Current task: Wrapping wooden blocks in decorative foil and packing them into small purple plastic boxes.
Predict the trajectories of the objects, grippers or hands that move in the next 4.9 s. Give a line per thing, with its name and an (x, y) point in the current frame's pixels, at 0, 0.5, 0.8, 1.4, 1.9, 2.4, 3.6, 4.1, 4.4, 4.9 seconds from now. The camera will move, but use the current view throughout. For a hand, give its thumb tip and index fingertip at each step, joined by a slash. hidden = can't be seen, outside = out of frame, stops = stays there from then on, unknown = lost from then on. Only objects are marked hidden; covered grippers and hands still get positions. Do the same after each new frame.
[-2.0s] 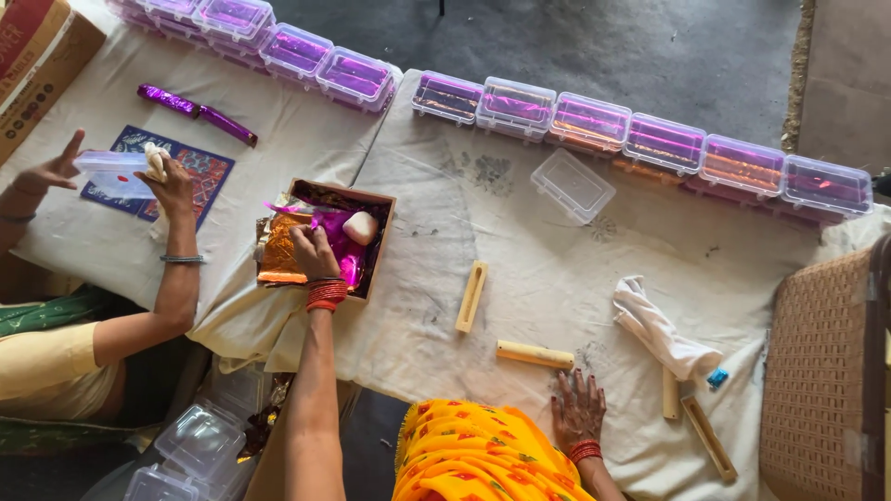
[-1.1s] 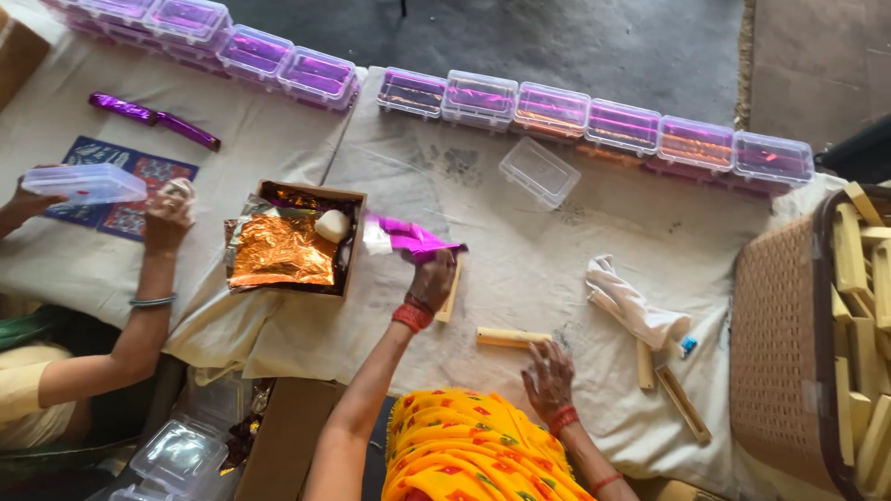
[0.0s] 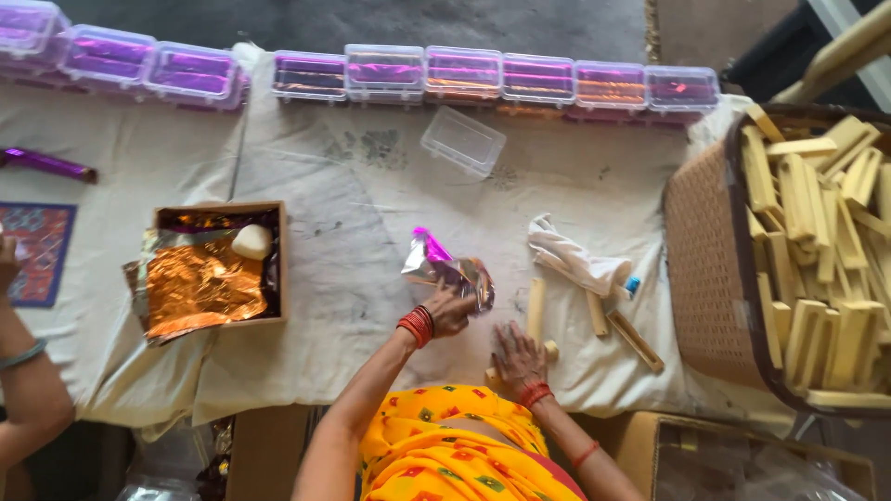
purple and silver foil sheet: (445, 270) (468, 278) (463, 286) (461, 291) (465, 282) (468, 288) (465, 298) stops
slotted wooden block: (536, 310) (536, 310) (536, 310) (571, 293) (527, 263) (468, 253) (477, 262) stops
slotted wooden block: (522, 363) (533, 365) (533, 365) (533, 365) (533, 365) (533, 365) (520, 361) (526, 370) (531, 362) (554, 333)
left hand: (460, 315)/(474, 304) (454, 332)/(463, 325) (459, 304)/(451, 300) (455, 312)/(474, 274) (469, 297)/(485, 273) (469, 320)/(475, 295) (493, 347)/(503, 343) (487, 349)/(496, 340) stops
right hand: (492, 355)/(495, 324) (476, 307)/(477, 272) (468, 319)/(468, 285) (534, 327)/(563, 304) (520, 301)/(535, 279) (488, 275)/(471, 263) (529, 375)/(531, 345) (547, 378)/(544, 366) (556, 380)/(552, 363) (551, 354)/(566, 328)

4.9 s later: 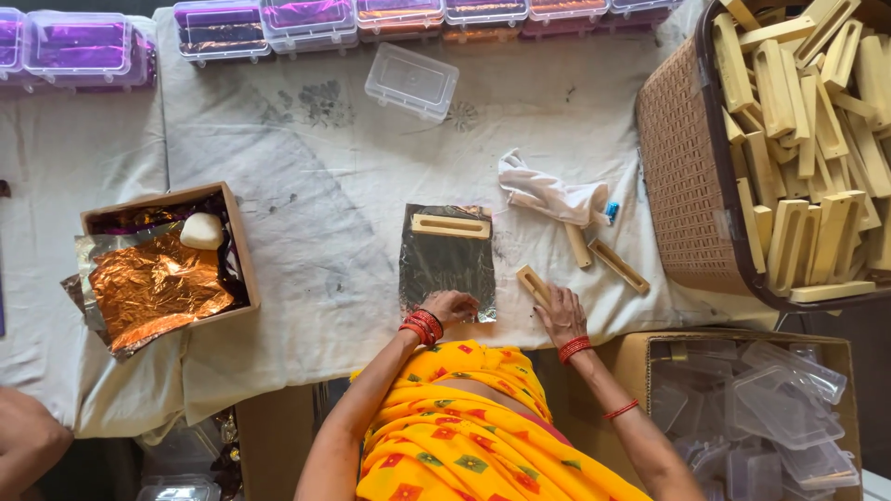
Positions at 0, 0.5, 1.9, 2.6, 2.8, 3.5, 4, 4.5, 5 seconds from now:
slotted wooden block: (451, 225) (451, 225) hidden hidden hidden hidden (435, 221) (432, 220) hidden
slotted wooden block: (537, 289) (490, 247) (439, 228) (445, 232) (445, 232) (440, 232) stops
left hand: (471, 313)/(476, 304) (469, 313)/(474, 305) (413, 242)/(420, 213) (414, 238)/(419, 223) (412, 238)/(419, 221) (412, 220)/(409, 212) (424, 222)/(416, 214) (412, 220)/(414, 218) (405, 219)/(413, 214)
right hand: (537, 308)/(550, 280) (504, 248)/(493, 251) (466, 240)/(452, 217) (476, 240)/(462, 217) (475, 239)/(463, 216) (473, 240)/(463, 217) stops

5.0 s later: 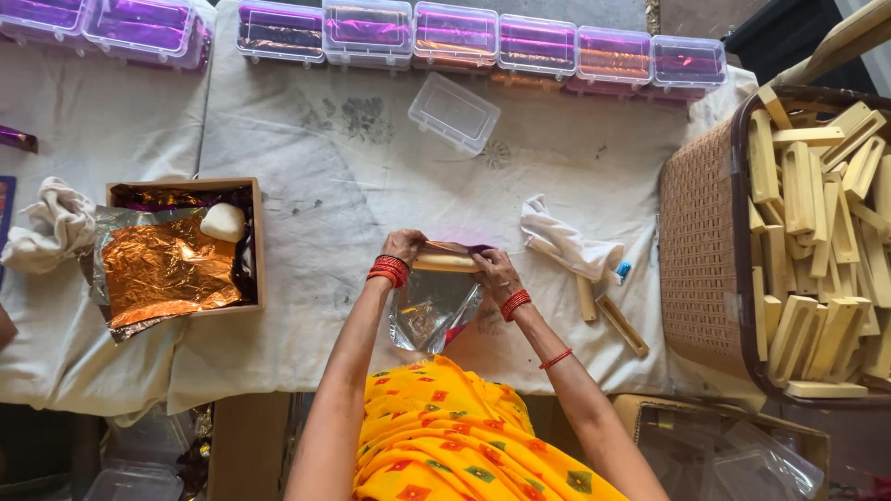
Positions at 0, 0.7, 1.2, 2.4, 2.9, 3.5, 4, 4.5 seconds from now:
left hand: (419, 241)/(427, 237) (425, 267)/(429, 249) (424, 265)/(427, 250) (420, 263)/(414, 261) (447, 261)/(443, 258) stops
right hand: (475, 273)/(471, 252) (474, 275)/(470, 251) (495, 329)/(480, 317) (483, 273)/(471, 262) (479, 277)/(472, 265) (480, 333)/(457, 330) (477, 344)/(462, 337) (475, 277)/(477, 248)

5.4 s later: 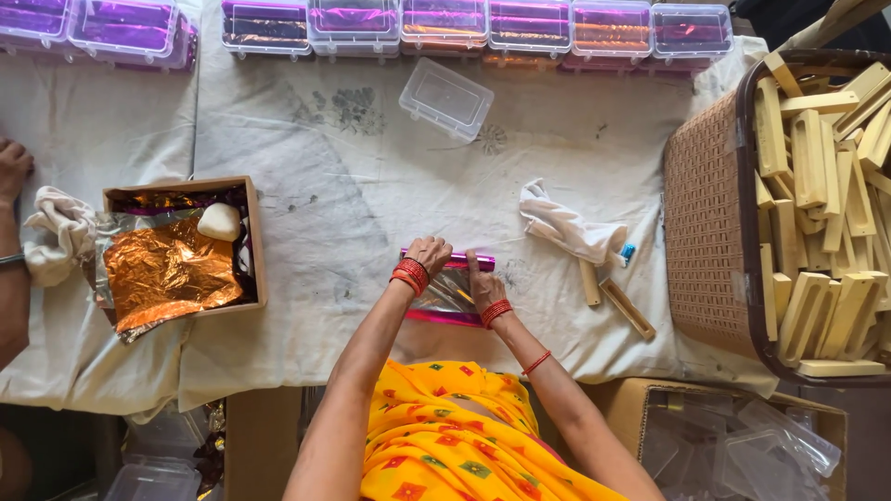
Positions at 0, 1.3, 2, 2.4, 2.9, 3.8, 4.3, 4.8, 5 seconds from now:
left hand: (441, 256)/(443, 253) (442, 256)/(442, 253) (441, 274)/(441, 248) (442, 273)/(443, 259) (437, 267)/(442, 256) (434, 273)/(434, 263) (437, 272)/(440, 268) (440, 283)/(442, 272) (438, 291)/(446, 268)
right hand: (479, 275)/(475, 245) (466, 272)/(465, 249) (472, 272)/(462, 257) (472, 274)/(460, 257) (467, 285)/(472, 250) (466, 279)/(457, 269) (462, 288)/(456, 274) (459, 291)/(455, 283) (459, 298)/(456, 288)

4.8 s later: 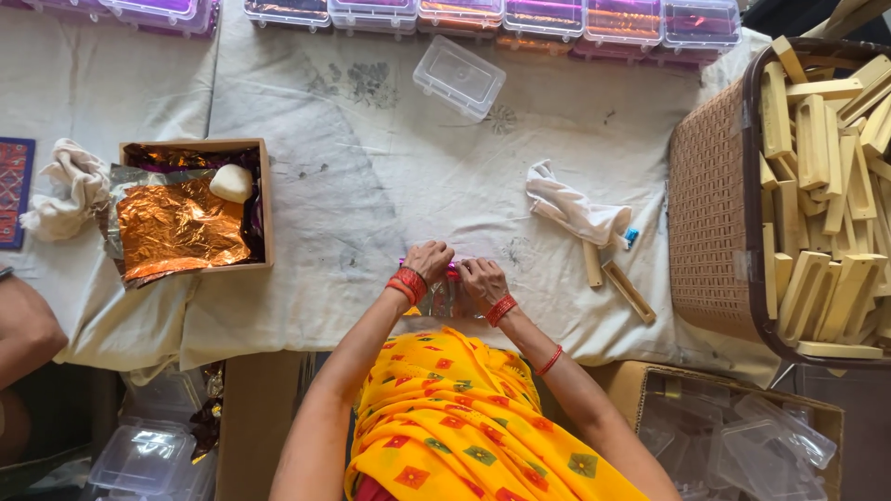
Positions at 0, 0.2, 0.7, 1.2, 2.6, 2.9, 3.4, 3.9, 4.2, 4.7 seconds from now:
purple and silver foil sheet: (448, 281) (451, 280) (447, 286) (445, 293) (446, 299) (437, 300) (429, 299) (447, 305) (444, 307) (453, 299)
left hand: (444, 265)/(446, 254) (441, 273)/(450, 250) (440, 283)/(445, 275) (434, 295)/(441, 277) (429, 305)/(430, 292) (427, 308)/(431, 293) (383, 286)/(384, 273) (436, 311)/(441, 292) (427, 307)/(426, 302) (439, 288)/(436, 288)
right hand: (463, 273)/(459, 265) (463, 278)/(460, 269) (459, 287)/(459, 274) (464, 296)/(465, 292) (468, 310)/(468, 292) (452, 315)/(444, 295) (464, 311)/(457, 292) (465, 314)/(458, 297) (465, 317)/(457, 302) (446, 308)/(449, 273)

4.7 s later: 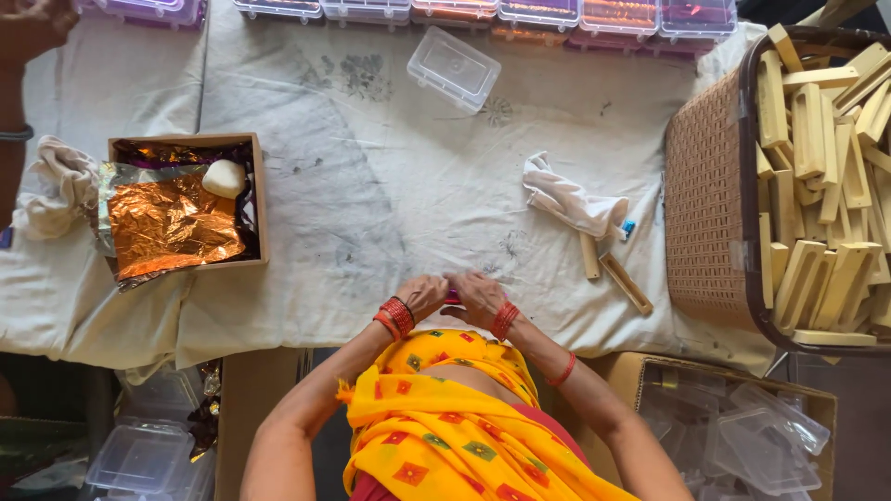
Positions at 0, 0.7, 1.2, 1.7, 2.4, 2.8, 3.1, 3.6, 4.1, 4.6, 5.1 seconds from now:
purple and silver foil sheet: (451, 298) (456, 296) (437, 298) (430, 305) (430, 300) (432, 290) (426, 303) stops
empty clear plastic box: (454, 68) (454, 68) (454, 68) (454, 68) (454, 68) (454, 68) (456, 59) (455, 105) (442, 128) (374, 131) (395, 161)
left hand: (437, 287)/(434, 287) (434, 283)/(433, 280) (413, 316)/(405, 284) (452, 288)/(443, 311) (444, 291)/(447, 298) (421, 300)/(420, 292) (418, 308)/(423, 293) (413, 310)/(417, 300) (406, 304)/(414, 294) stops
right hand: (444, 307)/(447, 272) (470, 321)/(474, 310) (473, 293)/(477, 292) (464, 291)/(469, 290) (462, 284)/(465, 280) (475, 175)/(475, 161) (462, 119)/(460, 84) (479, 150)/(478, 146) (475, 170)/(470, 139) (413, 158)/(367, 136) (421, 207)/(388, 174)

